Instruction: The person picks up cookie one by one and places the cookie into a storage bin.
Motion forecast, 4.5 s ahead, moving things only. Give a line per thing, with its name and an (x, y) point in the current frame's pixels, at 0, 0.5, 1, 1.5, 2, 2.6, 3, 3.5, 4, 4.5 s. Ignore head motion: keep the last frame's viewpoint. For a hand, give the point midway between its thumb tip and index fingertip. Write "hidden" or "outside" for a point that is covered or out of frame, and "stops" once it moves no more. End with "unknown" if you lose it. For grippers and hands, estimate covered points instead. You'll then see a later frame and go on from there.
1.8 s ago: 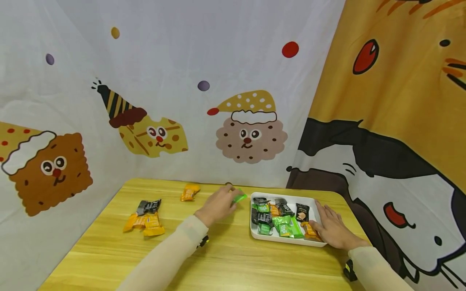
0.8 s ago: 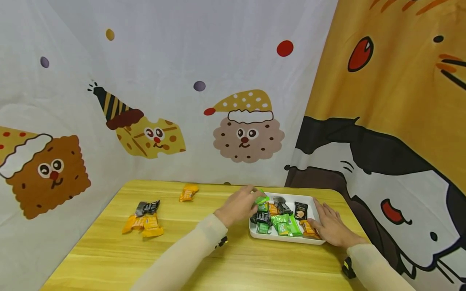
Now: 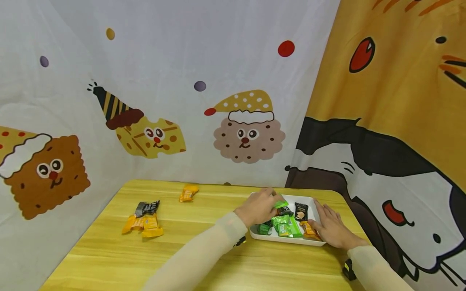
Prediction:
green cookie packet: (280, 205) (290, 209) (297, 213) (301, 217) (297, 217) stops
left hand: (282, 206) (291, 210) (298, 215) (306, 218) (299, 216) (273, 206) (252, 199) (222, 196) (204, 193) (195, 195)

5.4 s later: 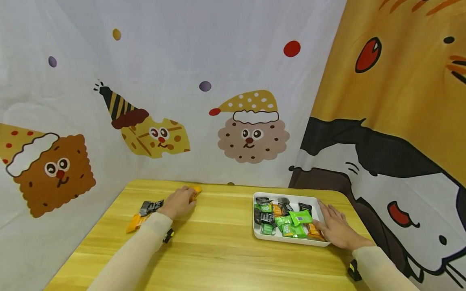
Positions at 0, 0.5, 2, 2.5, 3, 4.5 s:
orange cookie packet: (197, 191) (197, 194) (203, 199) (213, 198) (227, 197) (263, 207)
left hand: (197, 199) (198, 203) (204, 201) (215, 200) (229, 200) (264, 209)

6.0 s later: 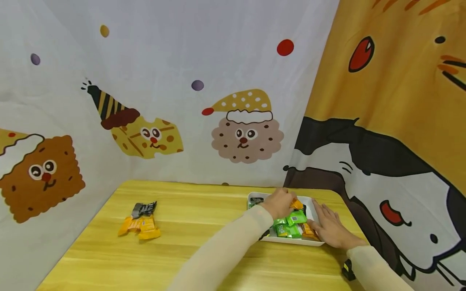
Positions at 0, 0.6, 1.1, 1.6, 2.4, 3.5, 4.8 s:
left hand: (297, 206) (288, 204) (266, 206) (232, 208) (177, 219) (162, 228) (161, 234)

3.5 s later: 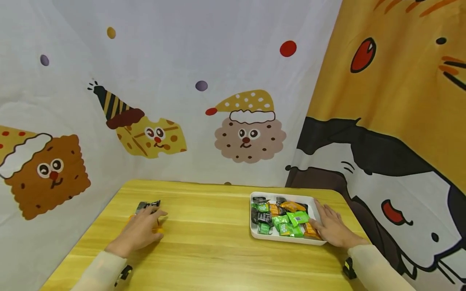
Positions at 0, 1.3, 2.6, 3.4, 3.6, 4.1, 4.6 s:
orange cookie packet: (158, 230) (158, 229) (177, 220) (217, 212) (222, 210) (237, 209) (253, 213)
left hand: (166, 227) (165, 232) (185, 222) (223, 214) (229, 213) (244, 212) (260, 216)

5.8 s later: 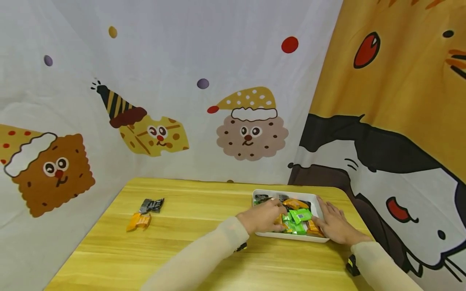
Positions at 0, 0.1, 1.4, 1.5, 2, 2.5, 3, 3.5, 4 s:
black cookie packet: (151, 205) (151, 205) (151, 205) (151, 205) (151, 205) (158, 204) stops
left hand: (288, 224) (288, 224) (223, 207) (213, 206) (177, 205) (161, 206) stops

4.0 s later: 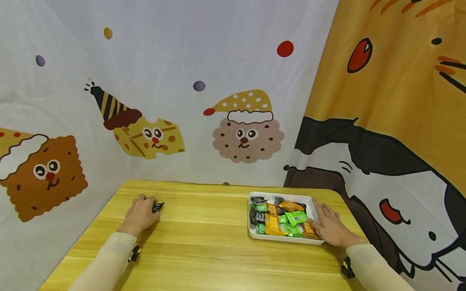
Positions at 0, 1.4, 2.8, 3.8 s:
black cookie packet: (157, 207) (174, 207) (220, 203) (260, 202)
left hand: (157, 207) (176, 207) (223, 204) (263, 204)

